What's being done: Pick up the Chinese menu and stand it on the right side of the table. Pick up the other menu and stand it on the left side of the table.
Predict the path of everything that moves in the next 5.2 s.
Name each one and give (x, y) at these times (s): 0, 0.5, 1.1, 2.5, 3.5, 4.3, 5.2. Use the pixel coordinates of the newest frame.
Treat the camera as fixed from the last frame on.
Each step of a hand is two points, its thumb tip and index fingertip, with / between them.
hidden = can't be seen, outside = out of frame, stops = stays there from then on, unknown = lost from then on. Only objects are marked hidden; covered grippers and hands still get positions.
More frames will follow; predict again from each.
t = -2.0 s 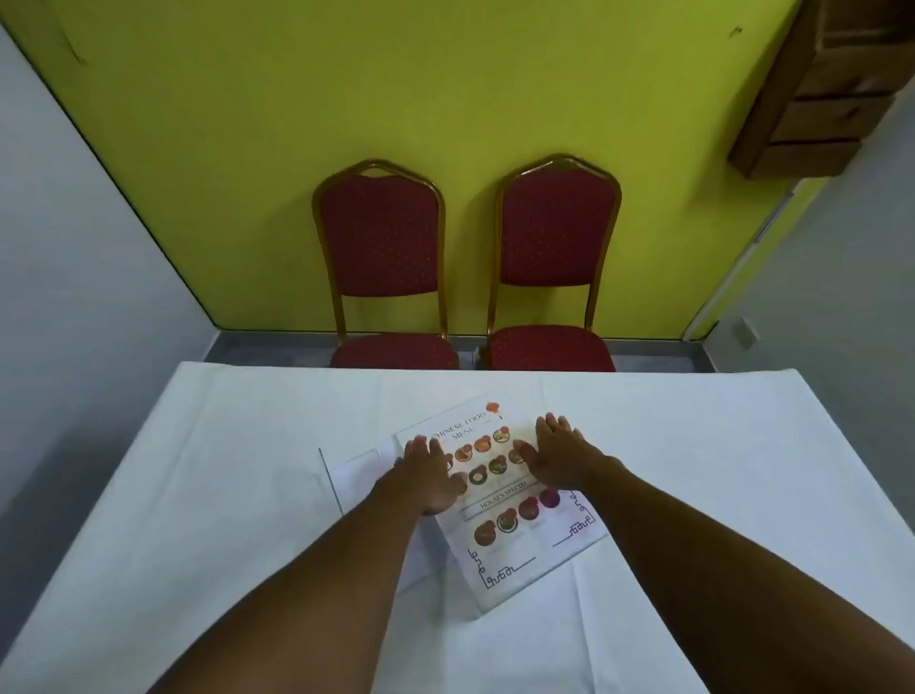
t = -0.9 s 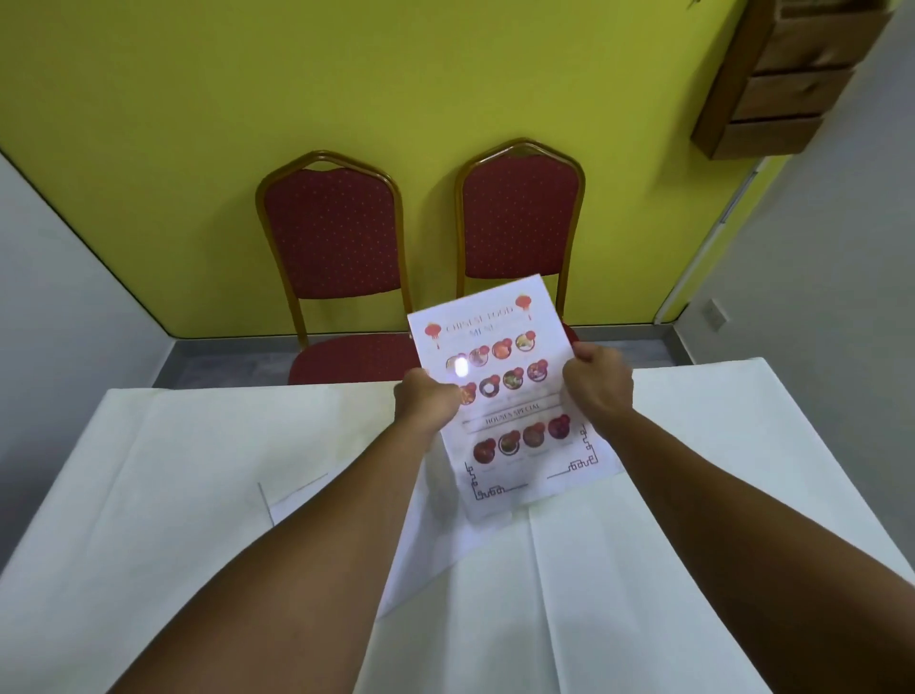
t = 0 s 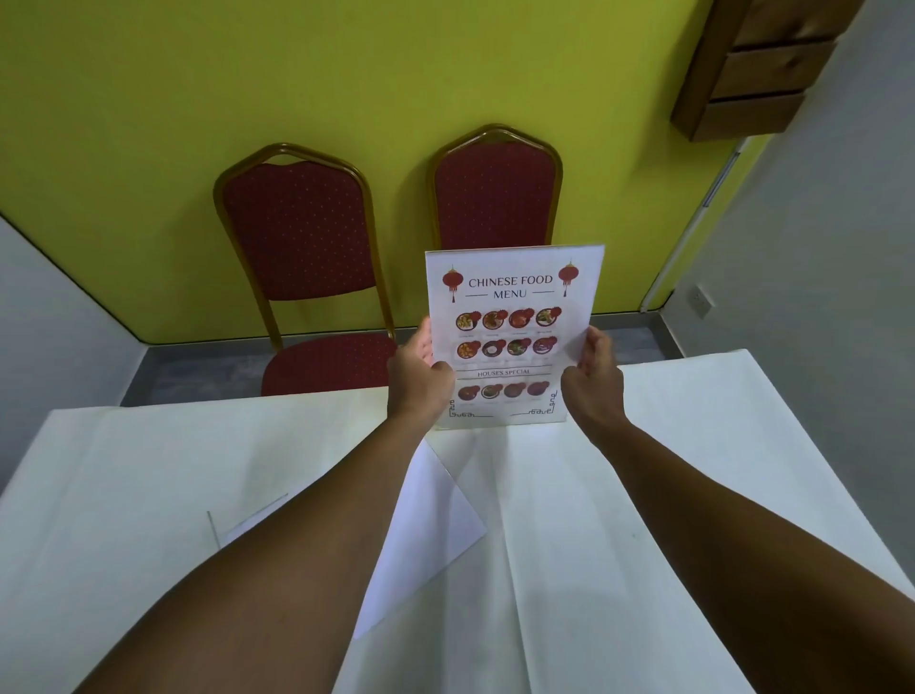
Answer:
Thai food menu stand: (389, 532) (389, 532) (389, 532) (366, 535) (324, 490) (283, 385) (258, 319)
left hand: (437, 372)/(425, 321) (445, 395)/(449, 350) (438, 412)/(411, 360) (312, 525)/(308, 474) (258, 447)/(268, 455) (229, 363)/(253, 371) (167, 371)/(161, 333)
right hand: (571, 377)/(578, 334) (562, 394)/(563, 353) (535, 392)/(573, 345) (370, 548)/(428, 516) (319, 483)/(367, 444) (279, 431)/(290, 399) (330, 364)/(349, 290)

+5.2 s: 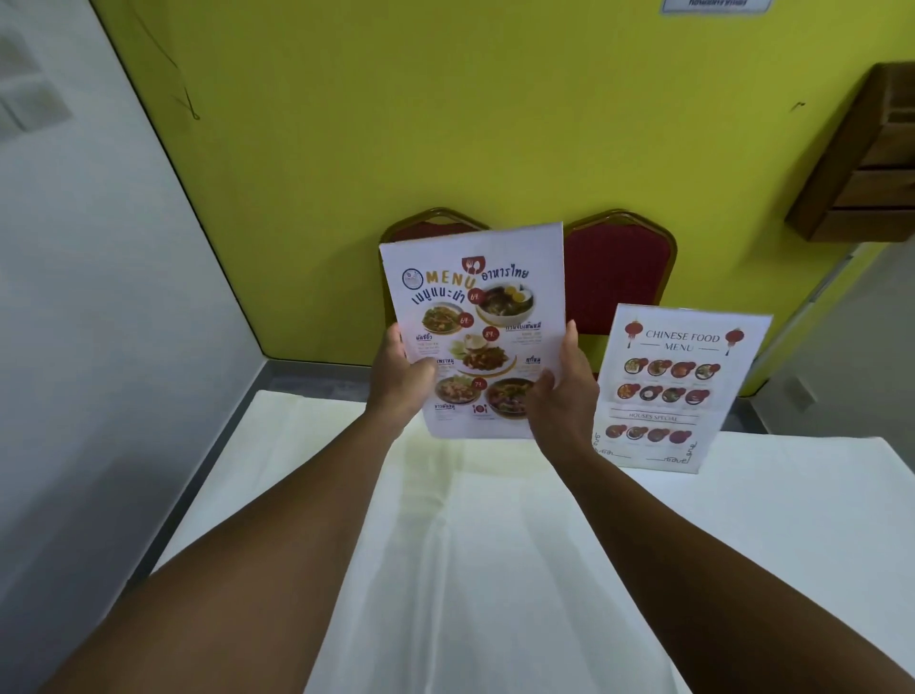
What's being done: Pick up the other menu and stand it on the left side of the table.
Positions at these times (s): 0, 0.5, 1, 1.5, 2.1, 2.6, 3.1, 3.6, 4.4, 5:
Thai food menu stand: (480, 336) (511, 368) (506, 377) (508, 380) (509, 383) (510, 381) (494, 370) (359, 360) (315, 364) (310, 364)
left hand: (427, 363)/(421, 335) (460, 383)/(454, 343) (459, 394)/(443, 352) (463, 404)/(450, 364) (467, 410)/(455, 355) (476, 397)/(447, 349) (449, 388)/(436, 357) (305, 383)/(298, 352) (258, 392)/(248, 347) (262, 408)/(244, 364)
right hand: (551, 376)/(574, 321) (566, 411)/(562, 374) (558, 415)/(562, 369) (557, 412)/(574, 364) (558, 397)/(567, 355) (562, 402)/(572, 364) (535, 395)/(545, 364) (409, 386)/(408, 349) (351, 399)/(353, 353) (339, 422)/(349, 369)

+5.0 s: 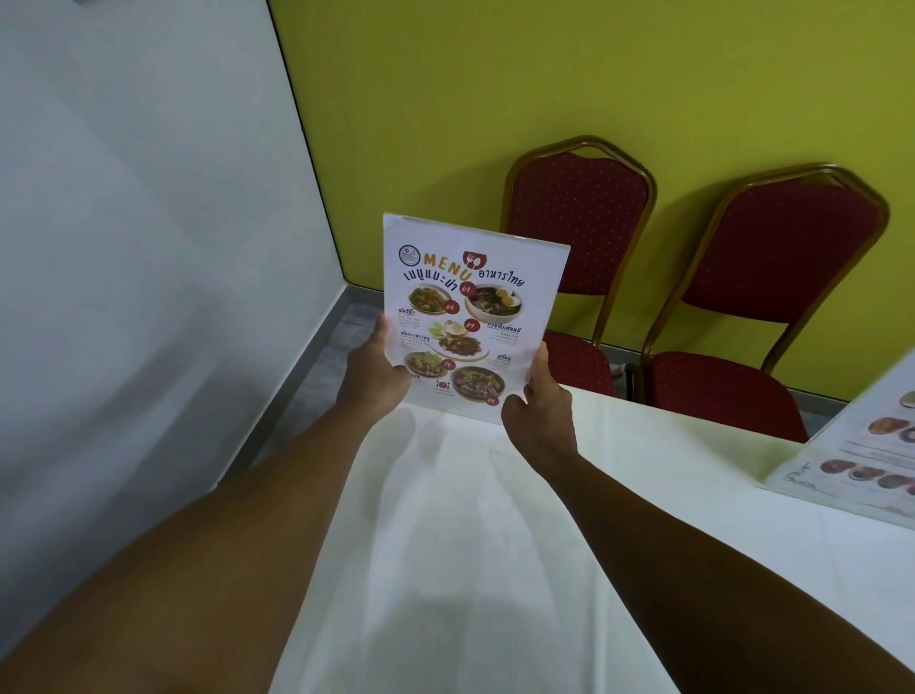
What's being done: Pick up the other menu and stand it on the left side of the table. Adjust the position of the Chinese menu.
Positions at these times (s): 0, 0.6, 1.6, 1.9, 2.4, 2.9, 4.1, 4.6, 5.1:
Chinese food menu stand: (874, 455) (874, 455) (874, 455) (874, 455) (884, 417) outside outside outside outside
left hand: (412, 369)/(392, 312) (432, 380)/(404, 337) (847, 455)/(805, 400) outside/(854, 401) (913, 446)/(866, 408) outside/(887, 389) outside outside outside
right hand: (511, 405)/(525, 341) (518, 410)/(554, 352) outside outside outside outside outside outside outside

